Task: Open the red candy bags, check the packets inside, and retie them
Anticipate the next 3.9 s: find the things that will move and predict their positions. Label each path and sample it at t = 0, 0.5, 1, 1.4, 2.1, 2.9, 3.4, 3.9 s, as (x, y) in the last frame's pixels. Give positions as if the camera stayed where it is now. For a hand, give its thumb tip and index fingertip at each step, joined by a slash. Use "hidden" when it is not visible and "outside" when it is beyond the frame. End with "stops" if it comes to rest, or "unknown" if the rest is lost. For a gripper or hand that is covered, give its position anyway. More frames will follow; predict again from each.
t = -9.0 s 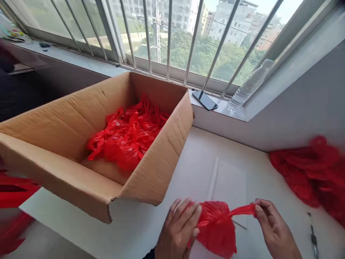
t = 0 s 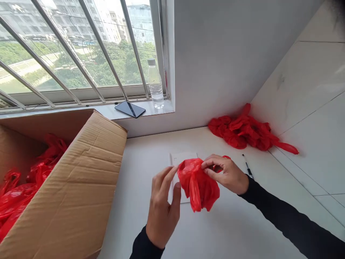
red plastic candy bag: (198, 184) (188, 202) (184, 202) (183, 197) (184, 198) (187, 200) (179, 201) (182, 205)
left hand: (178, 186)/(180, 170) (172, 197)/(175, 195) (170, 205)/(174, 195) (163, 202)/(159, 187) (173, 201)/(166, 181) (165, 200)/(166, 202) (159, 212)/(159, 223) (179, 233)/(176, 239)
right hand: (206, 170)/(201, 170) (200, 192)/(195, 186) (200, 192)/(197, 190) (209, 187)/(209, 178) (199, 191)/(192, 187) (203, 191)/(198, 182) (196, 207)/(187, 208) unknown

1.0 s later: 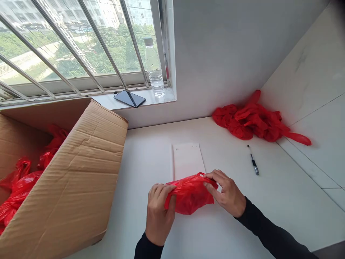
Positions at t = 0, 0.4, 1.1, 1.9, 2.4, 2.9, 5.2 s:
red plastic candy bag: (190, 194) (188, 189) (190, 190) (193, 191) (184, 193) (189, 199) (185, 203)
left hand: (175, 196)/(179, 186) (168, 194)/(164, 180) (178, 193)/(171, 174) (170, 192)/(171, 193) (165, 204)/(165, 214) (187, 227)/(184, 233) unknown
right hand: (205, 183)/(202, 181) (214, 178)/(214, 169) (204, 182)/(197, 178) (208, 182)/(203, 173) (201, 197)/(192, 198) unknown

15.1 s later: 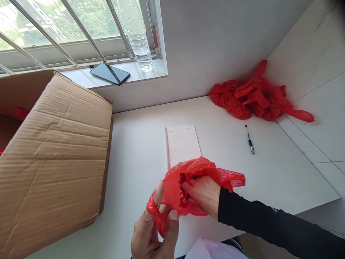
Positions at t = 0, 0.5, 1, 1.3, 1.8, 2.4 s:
red plastic candy bag: (186, 188) (187, 188) (212, 213) (226, 213) (214, 216) (197, 215)
left hand: (173, 210)/(162, 193) (159, 210)/(148, 191) (164, 201)/(177, 186) (235, 223)/(206, 183) (207, 194)/(201, 198) (181, 175)/(189, 170)
right hand: (188, 197)/(188, 192) (220, 181)/(214, 163) (244, 185)/(235, 181) (225, 186)/(222, 187) (224, 211)/(194, 208) (209, 196)/(203, 200)

